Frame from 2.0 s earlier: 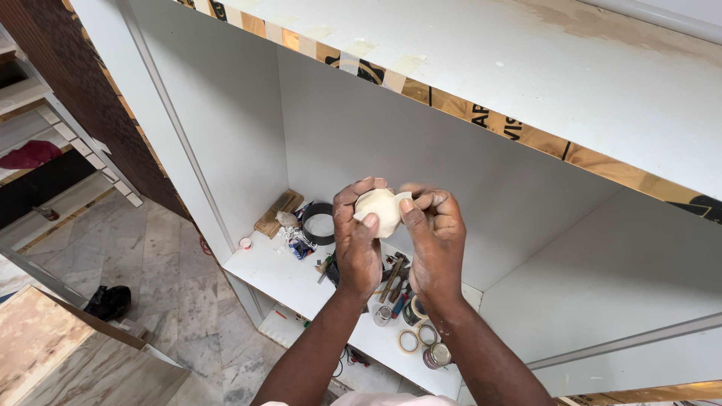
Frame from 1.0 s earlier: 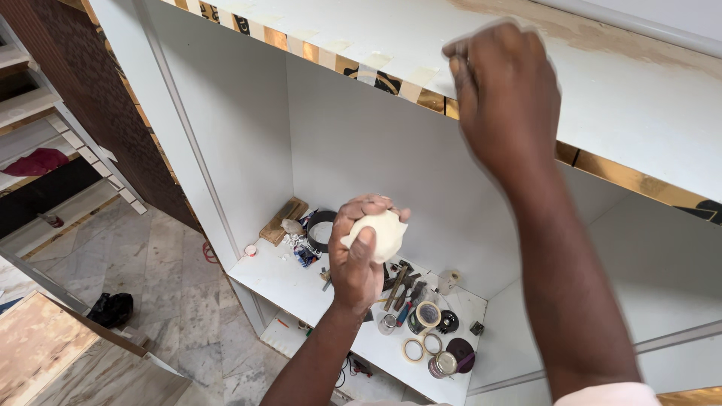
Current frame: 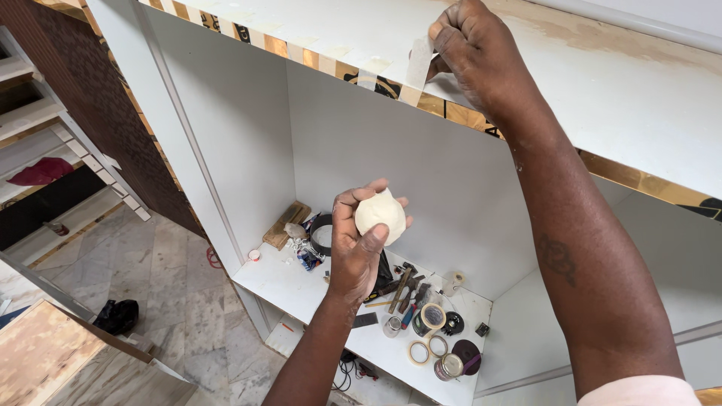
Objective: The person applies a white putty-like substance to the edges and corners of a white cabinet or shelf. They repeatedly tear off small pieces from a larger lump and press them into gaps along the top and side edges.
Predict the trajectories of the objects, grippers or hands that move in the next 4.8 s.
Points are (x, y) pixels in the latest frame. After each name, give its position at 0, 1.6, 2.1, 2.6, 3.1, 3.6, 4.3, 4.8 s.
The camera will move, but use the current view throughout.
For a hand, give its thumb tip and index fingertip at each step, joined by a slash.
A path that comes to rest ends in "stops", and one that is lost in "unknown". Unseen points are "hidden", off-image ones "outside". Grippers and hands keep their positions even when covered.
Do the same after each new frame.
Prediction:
cream-white ball of tape: (380, 218) hidden hidden hidden (327, 205) (314, 213) (303, 234) (260, 282)
masking tape strip: (417, 70) hidden hidden hidden (358, 213) (333, 214) (324, 218) hidden

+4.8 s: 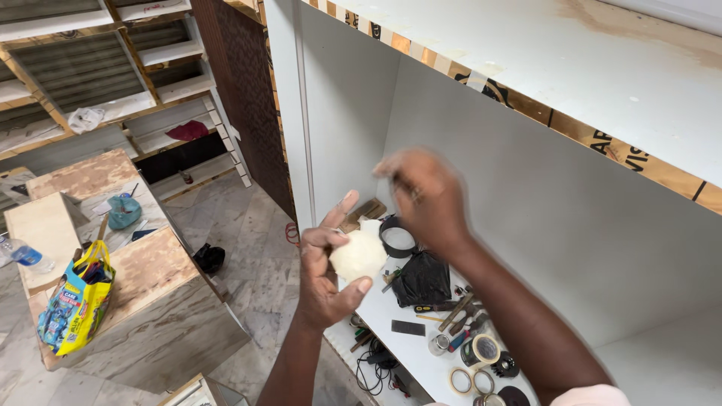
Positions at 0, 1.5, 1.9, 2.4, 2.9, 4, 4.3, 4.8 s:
cream-white ball of tape: (359, 255) (362, 269) (359, 267) (358, 259) (351, 244) (338, 235) (335, 248) (354, 265)
masking tape strip: (477, 80) (483, 93) (483, 93) (472, 97) hidden hidden hidden hidden
left hand: (366, 277)/(342, 239) (379, 294)/(367, 242) (375, 289)/(363, 239) (372, 274)/(361, 233) (345, 256)/(347, 212) (335, 246)/(332, 216) (355, 266)/(324, 220) (382, 286)/(366, 243)
right hand: (400, 171)/(388, 164) (505, 77)/(508, 89) (488, 63)/(510, 81) (464, 96)/(481, 105) (448, 205)/(451, 204) (367, 215)/(364, 197) (375, 148)/(372, 139) (482, 50)/(471, 51)

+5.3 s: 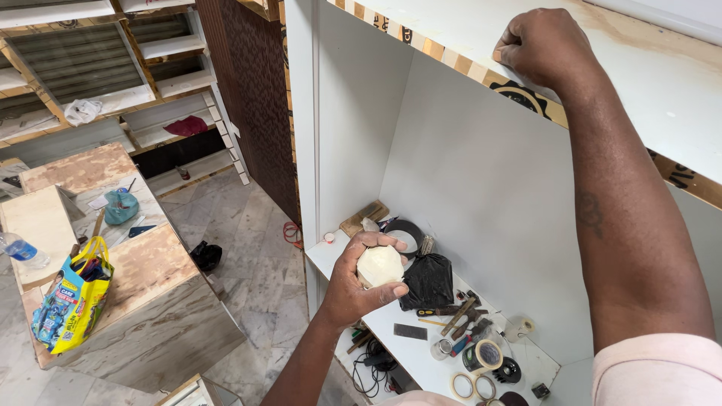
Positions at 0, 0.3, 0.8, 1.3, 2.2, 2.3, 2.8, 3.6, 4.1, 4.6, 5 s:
cream-white ball of tape: (380, 266) (378, 262) (370, 233) (365, 207) (333, 228) (326, 231) (332, 210) (357, 210) (362, 233) (381, 253) (362, 243)
masking tape strip: (478, 71) (480, 60) (465, 71) (453, 79) (490, 99) (490, 100) (399, 202) (402, 206) hidden hidden hidden
left hand: (404, 292)/(393, 244) (402, 283)/(387, 236) (379, 236)/(374, 209) (345, 210)/(347, 175) (294, 229)/(317, 196) (287, 229)/(311, 199) (294, 211)/(321, 187) (356, 216)/(348, 194) (359, 245)/(350, 211) (356, 234)/(356, 219) (337, 252)/(324, 223)
right hand: (501, 54)/(505, 52) (499, 38)/(502, 50) (466, 65)/(475, 74) (451, 110)/(456, 114) (452, 96)/(456, 84) (454, 96)/(456, 84) (412, 172)/(410, 179) (396, 182)/(396, 184) (374, 200)/(373, 194) (391, 231)/(348, 214) (344, 256)/(343, 259)

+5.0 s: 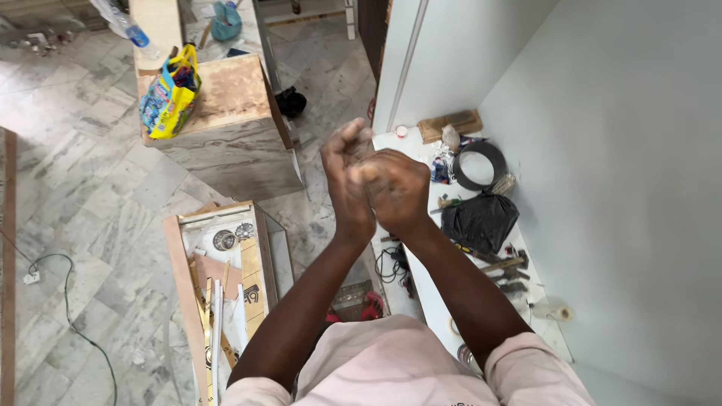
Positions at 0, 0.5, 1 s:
cream-white ball of tape: (381, 164) (353, 134) (415, 12)
left hand: (350, 162)/(358, 125) (321, 93)/(325, 38) outside
right hand: (359, 170)/(361, 173) (380, 140)/(390, 64) outside

